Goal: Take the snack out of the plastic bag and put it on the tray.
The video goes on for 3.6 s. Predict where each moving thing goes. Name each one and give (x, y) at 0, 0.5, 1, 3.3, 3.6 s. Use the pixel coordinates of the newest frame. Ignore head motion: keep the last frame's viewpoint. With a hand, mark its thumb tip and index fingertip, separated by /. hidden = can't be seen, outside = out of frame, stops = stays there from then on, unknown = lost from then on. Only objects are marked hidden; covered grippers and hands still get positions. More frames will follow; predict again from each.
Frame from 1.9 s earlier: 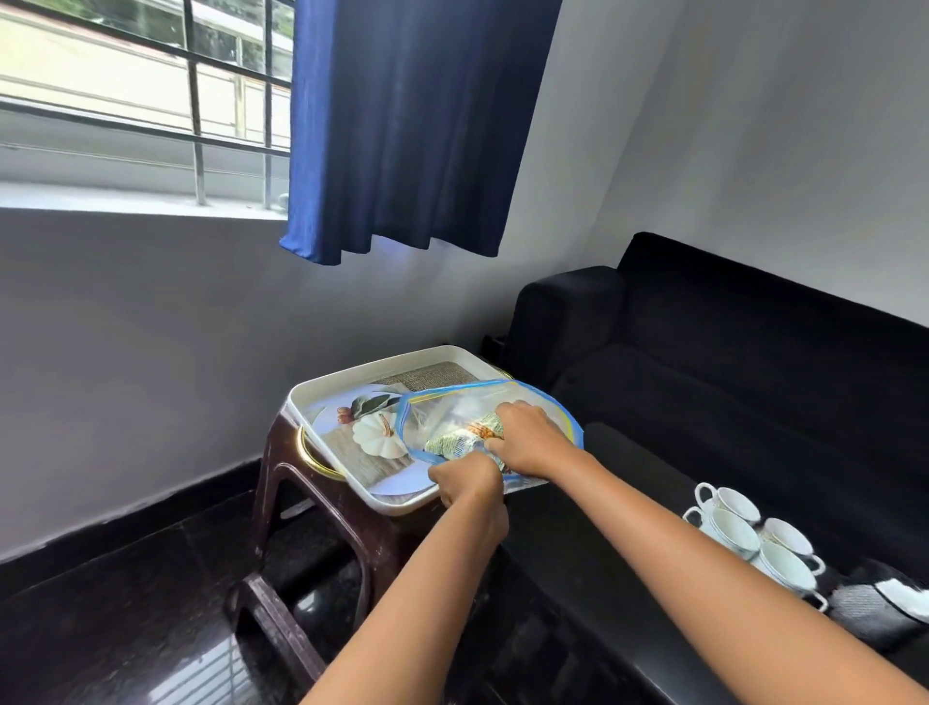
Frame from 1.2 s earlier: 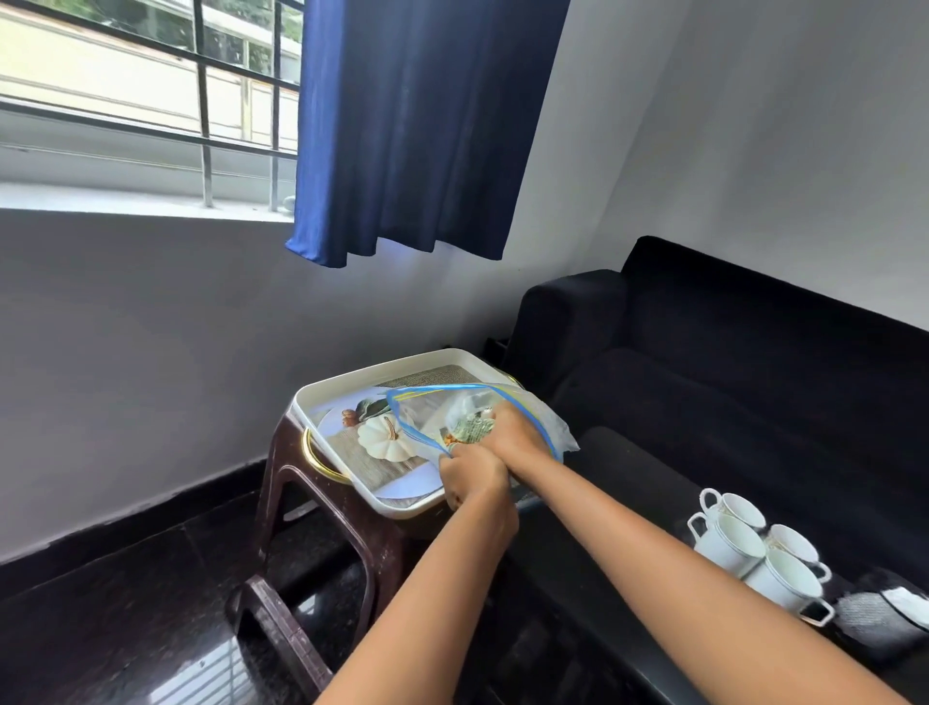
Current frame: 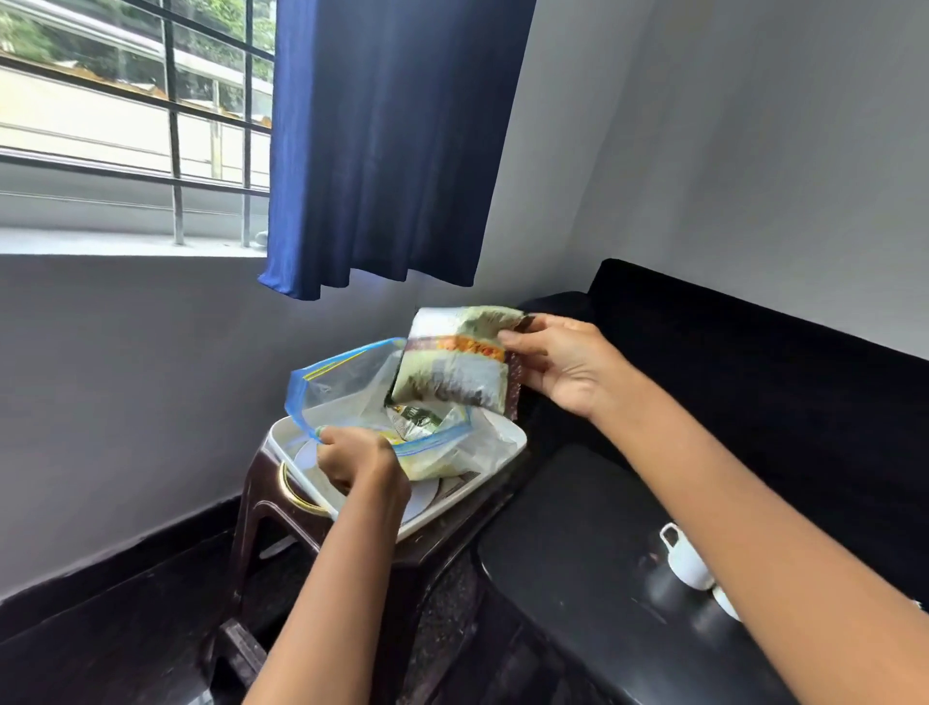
clear zip bag with blue seal: (392, 417) (374, 422) (374, 419) (392, 436) (393, 397)
maroon and orange snack packet: (459, 359) (512, 405) (470, 438) hidden hidden
yellow soya chunks packet: (428, 462) hidden hidden (353, 492) (334, 447)
left hand: (323, 441)/(336, 442) (297, 431)/(307, 428) (312, 417)/(327, 415) (384, 446)/(316, 377) (377, 417)/(310, 362)
right hand: (495, 343)/(502, 324) (536, 388)/(513, 378) (477, 460)/(463, 447) (419, 442)/(428, 438) (409, 406)/(418, 407)

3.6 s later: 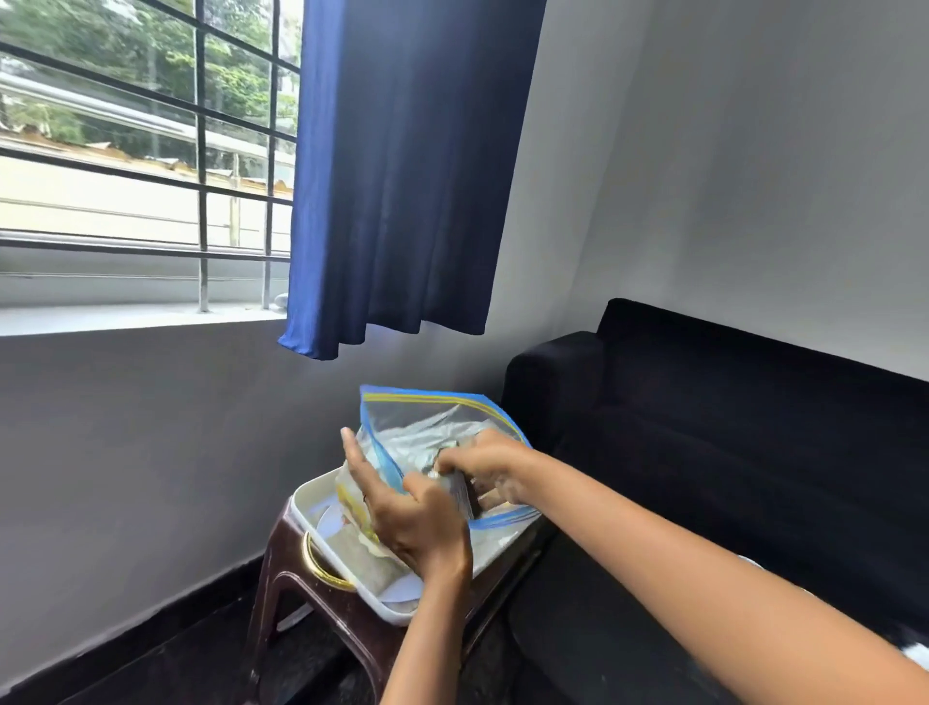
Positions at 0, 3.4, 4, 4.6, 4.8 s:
clear zip bag with blue seal: (421, 465) (498, 520) (597, 524) (584, 498) (494, 443)
yellow soya chunks packet: (363, 519) hidden hidden (567, 472) (632, 456)
left hand: (406, 486)/(339, 433) (565, 395)/(576, 409) (477, 438)/(479, 500) (450, 450)/(474, 490) (370, 466)/(399, 480)

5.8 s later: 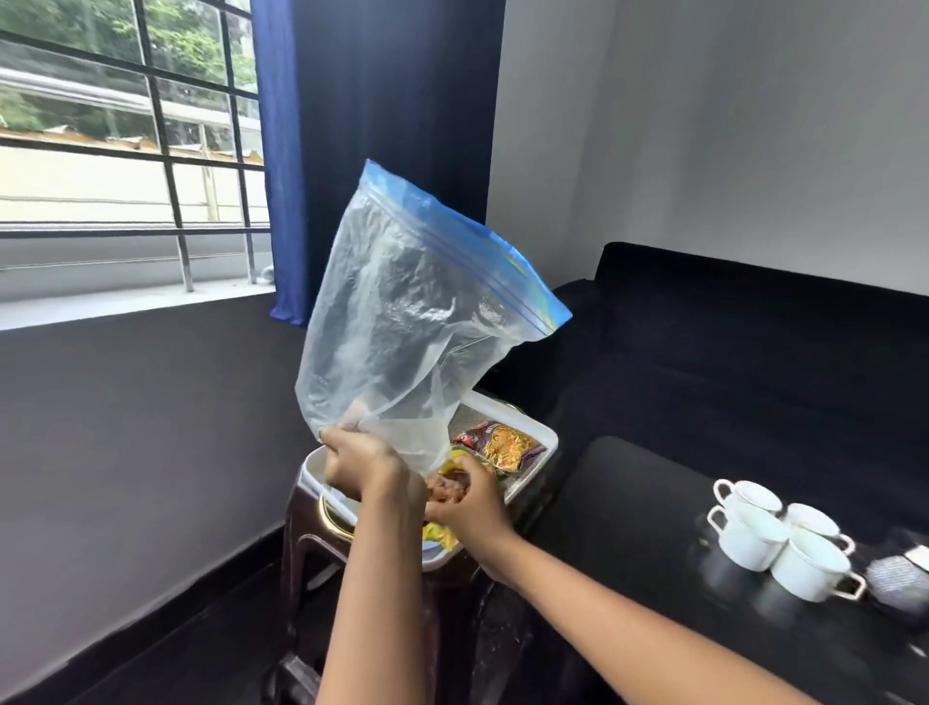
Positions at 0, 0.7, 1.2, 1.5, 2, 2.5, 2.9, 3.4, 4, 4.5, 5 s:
clear zip bag with blue seal: (414, 320) (474, 329) (534, 356) (528, 375) (559, 423) (621, 457) (816, 549) outside outside hidden outside
yellow soya chunks packet: (447, 497) (398, 505) stops
left hand: (334, 428)/(362, 425) (369, 425)/(372, 405) (521, 413)/(530, 416) (550, 435)/(490, 344) (571, 475)/(543, 422) (610, 477)/(616, 433) (829, 603)/(864, 533) outside outside unknown
right hand: (417, 510)/(436, 482) (496, 423)/(553, 358) (529, 415)/(520, 368) (567, 442)/(533, 411) (580, 428)/(586, 397) (630, 490)/(627, 441) (833, 577)/(831, 547) outside outside unknown

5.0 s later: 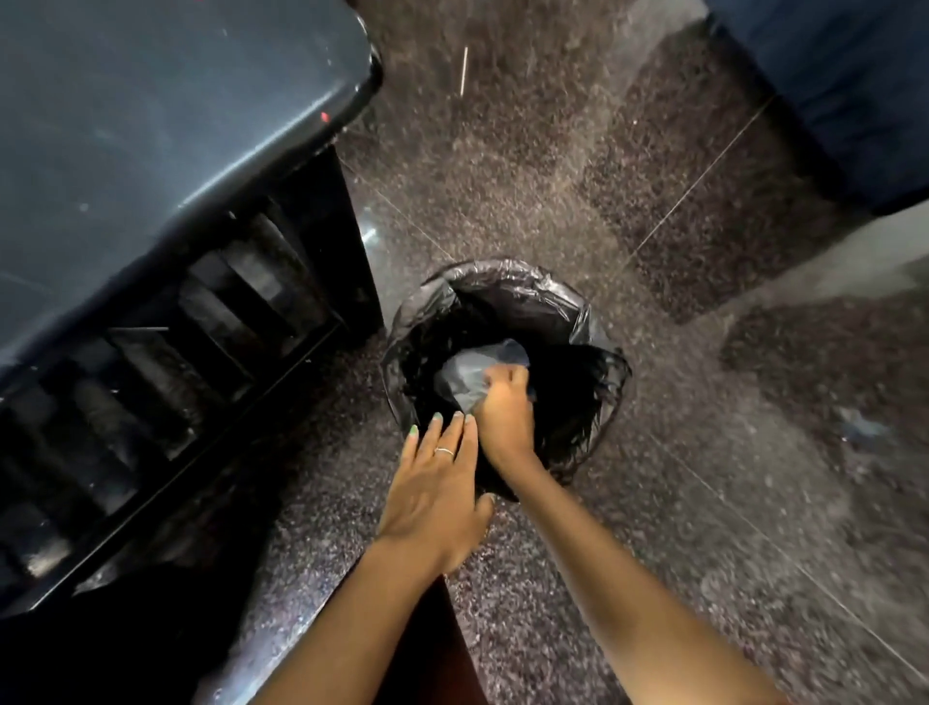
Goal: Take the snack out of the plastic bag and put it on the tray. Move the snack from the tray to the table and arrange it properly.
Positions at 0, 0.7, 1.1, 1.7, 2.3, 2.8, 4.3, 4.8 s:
clear zip bag with blue seal: (479, 372) (493, 384) (483, 383) hidden hidden hidden hidden hidden
left hand: (495, 477)/(469, 399) (475, 496)/(451, 421) (469, 488)/(448, 410) (403, 496)/(353, 398) unknown
right hand: (491, 384)/(492, 370) (481, 436)/(485, 422) (492, 409)/(494, 395) (411, 432)/(367, 375) unknown

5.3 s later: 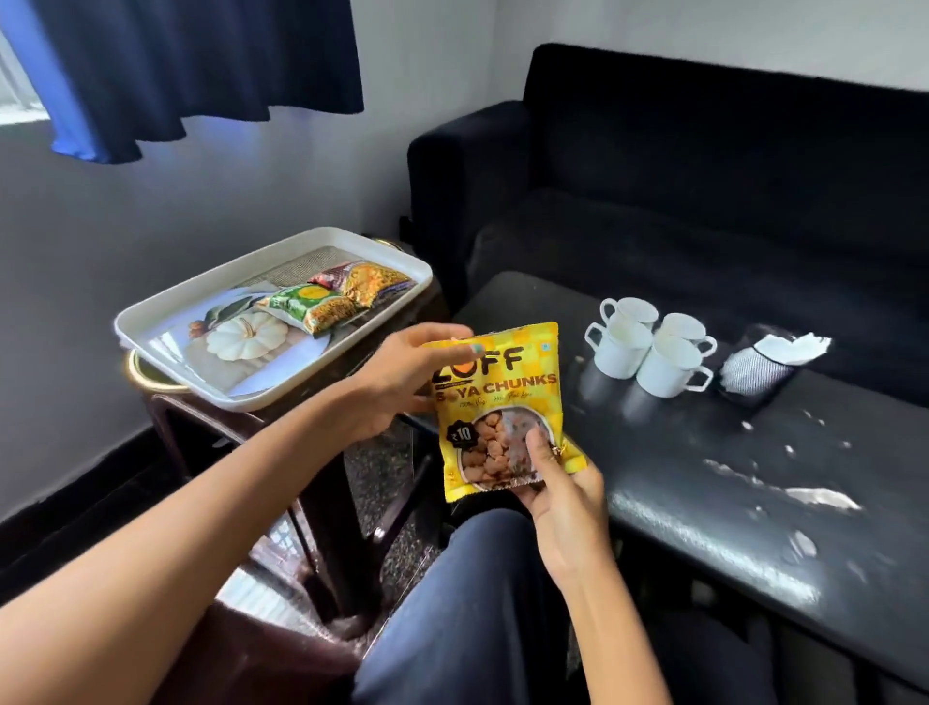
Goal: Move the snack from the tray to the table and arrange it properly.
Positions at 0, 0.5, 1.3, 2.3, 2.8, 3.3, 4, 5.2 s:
yellow soya chunks packet: (502, 411) (474, 427) (504, 412) (542, 409) (530, 417) (582, 419) (593, 432) (562, 428)
left hand: (482, 353)/(480, 343) (490, 336)/(488, 352) (485, 311)/(485, 328) (536, 399)/(531, 401) (531, 392)/(525, 412) (565, 452)/(547, 378) (582, 498)/(580, 436) (437, 327)/(439, 307)
right hand: (528, 432)/(515, 420) (506, 440)/(490, 435) (503, 445)/(500, 422) (527, 442)/(538, 408) (486, 479)/(582, 372) (591, 477)/(588, 417) (561, 476)/(596, 430) (505, 326)/(491, 319)

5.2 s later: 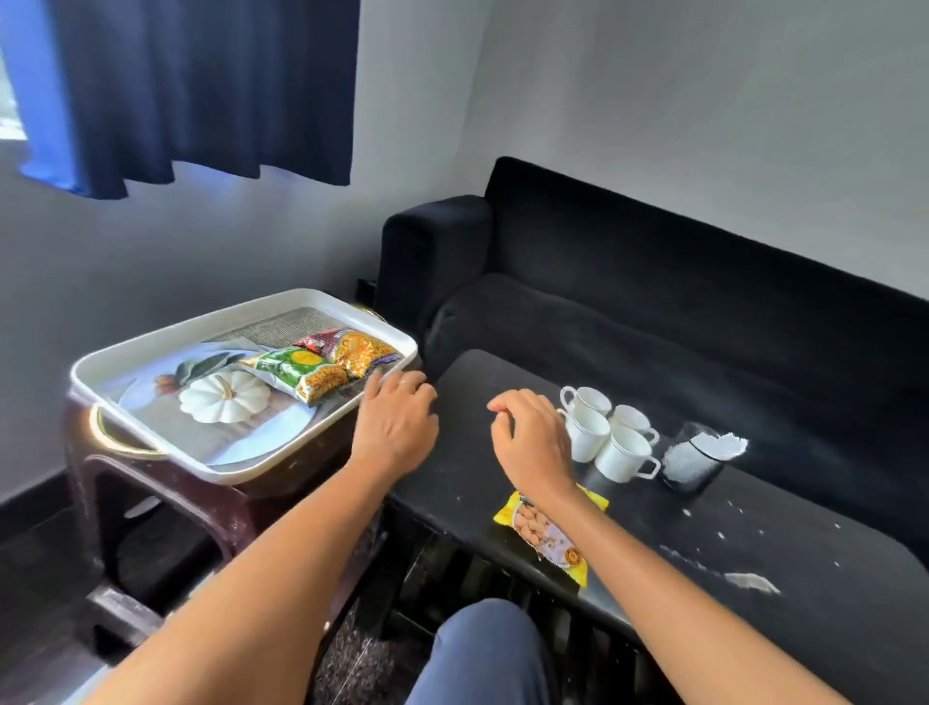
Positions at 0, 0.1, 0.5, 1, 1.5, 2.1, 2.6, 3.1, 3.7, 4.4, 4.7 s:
green snack packet: (298, 371) (298, 371) (298, 371) (286, 371) (278, 343) (470, 395) (522, 430) (534, 460) (615, 524) (610, 543) (586, 529)
yellow soya chunks packet: (552, 526) (552, 526) (552, 526) (552, 526) (552, 526) (552, 526) (552, 526) (552, 526) (564, 509) (557, 511) (535, 495)
left hand: (436, 406)/(435, 385) (393, 389)/(383, 361) (273, 387)/(249, 383) (306, 375)/(269, 395) (273, 357)/(247, 360) (467, 385)/(461, 372) (512, 378)/(512, 399) (537, 442)/(542, 456) (570, 542)/(563, 503) (531, 579)/(536, 523) (511, 558)/(511, 505)
right hand: (506, 412)/(491, 404) (457, 391)/(445, 380) (333, 380)/(324, 345) (336, 414)/(310, 375) (337, 408)/(319, 369) (496, 424)/(486, 337) (509, 446)/(534, 444) (511, 477)/(586, 422) (583, 542)/(636, 497) (605, 553)/(632, 525) (580, 531)/(605, 504)

